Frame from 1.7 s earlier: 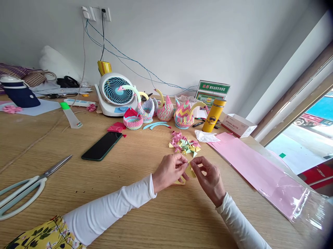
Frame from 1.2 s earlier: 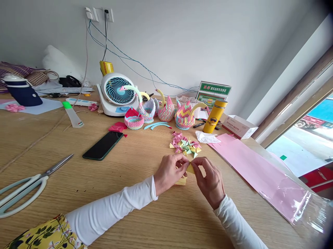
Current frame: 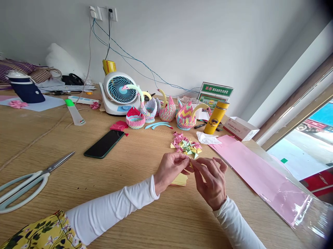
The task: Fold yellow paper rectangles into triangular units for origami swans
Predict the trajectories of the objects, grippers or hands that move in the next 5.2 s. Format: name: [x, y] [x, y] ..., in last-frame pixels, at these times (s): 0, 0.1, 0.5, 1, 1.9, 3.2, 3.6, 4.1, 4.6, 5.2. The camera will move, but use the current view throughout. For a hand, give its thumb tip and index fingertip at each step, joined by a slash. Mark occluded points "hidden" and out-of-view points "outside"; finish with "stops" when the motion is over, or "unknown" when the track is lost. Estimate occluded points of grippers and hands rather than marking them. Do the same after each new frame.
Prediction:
small folded yellow paper: [191, 165] [192, 165] [197, 162] [196, 164] [198, 166] [194, 164] [199, 162] [198, 165] stops
right hand: [198, 168]/[191, 162] [198, 168]/[191, 162] [198, 165]/[198, 155] [201, 162]/[197, 159] [195, 166]/[194, 164] [198, 166]/[194, 165] [198, 163]/[196, 157] [197, 167]/[196, 164] [196, 168]/[194, 167] [200, 163]/[200, 155]

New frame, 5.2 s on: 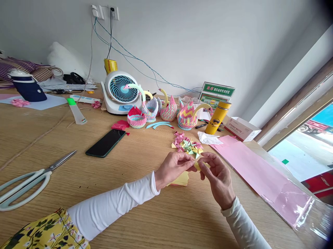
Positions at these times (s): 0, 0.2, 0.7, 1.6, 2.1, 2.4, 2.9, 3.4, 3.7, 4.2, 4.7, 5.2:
small folded yellow paper: [199, 166] [198, 166] [198, 166] [194, 163] [193, 160] [192, 160] [191, 164] [189, 160] [190, 159] [191, 160] stops
left hand: [199, 163]/[198, 166] [199, 163]/[198, 164] [200, 166]/[198, 166] [194, 160]/[192, 163] [192, 156]/[188, 159] [192, 158]/[188, 161] [194, 160]/[189, 161] [192, 160]/[189, 159] [193, 162]/[189, 161] [195, 165]/[190, 163] [196, 166]/[192, 165] [195, 168]/[192, 166]
right hand: [202, 163]/[202, 156] [201, 163]/[203, 156] [201, 163]/[203, 158] [200, 161]/[204, 151] [194, 162]/[201, 153] [193, 163]/[196, 156] [194, 163]/[196, 159] [192, 170]/[191, 164] [196, 170]/[189, 165] [195, 169]/[190, 169] [194, 168]/[192, 169] [192, 168]/[193, 169]

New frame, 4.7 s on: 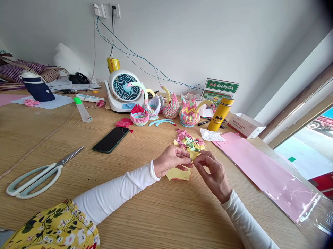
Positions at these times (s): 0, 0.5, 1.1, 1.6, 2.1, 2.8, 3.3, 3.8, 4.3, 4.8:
small folded yellow paper: [194, 156] [194, 156] [193, 156] [191, 160] [193, 157] [191, 161] [191, 162] [192, 160] [194, 159] [195, 158]
left hand: [198, 160]/[193, 160] [197, 163]/[193, 161] [197, 163]/[194, 159] [197, 169]/[193, 156] [198, 161]/[191, 160] [197, 156]/[193, 157] [194, 156]/[192, 160] [197, 160]/[192, 160] [197, 159]/[194, 156] [199, 157]/[193, 157]
right hand: [195, 163]/[194, 164] [194, 163]/[195, 164] [195, 160]/[199, 157] [196, 163]/[198, 150] [196, 159]/[199, 147] [194, 159]/[192, 161] [195, 158]/[192, 163] [196, 157]/[195, 161] [197, 158]/[197, 158] [198, 157]/[197, 157]

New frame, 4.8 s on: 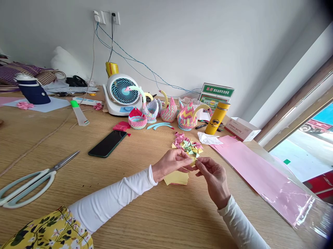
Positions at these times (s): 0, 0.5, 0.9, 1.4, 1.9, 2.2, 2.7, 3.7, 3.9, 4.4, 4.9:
left hand: [197, 162]/[190, 161] [196, 163]/[192, 162] [196, 165]/[193, 163] [197, 164]/[195, 167] [197, 164]/[192, 165] [197, 165]/[192, 167] [197, 164]/[192, 168] [197, 165]/[193, 163] [198, 162]/[196, 162] [196, 162]/[190, 161] [197, 165]/[191, 164]

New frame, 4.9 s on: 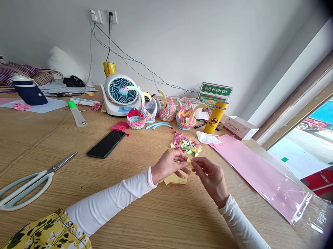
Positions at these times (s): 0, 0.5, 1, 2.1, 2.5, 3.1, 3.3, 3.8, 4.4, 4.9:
left hand: [196, 164]/[189, 163] [195, 160]/[191, 161] [196, 163]/[190, 165] [189, 168]/[192, 173] [190, 167]/[193, 172] [188, 165]/[193, 168] [187, 166]/[193, 168] [187, 168]/[193, 171] [196, 163]/[191, 167] [191, 151]/[189, 156]
right hand: [193, 164]/[191, 163] [195, 162]/[192, 166] [192, 165]/[188, 168] [190, 164]/[190, 168] [191, 165]/[189, 166] [191, 164]/[187, 165] [189, 164]/[188, 166] [191, 164]/[189, 165] [191, 166]/[192, 162] [194, 163]/[193, 160]

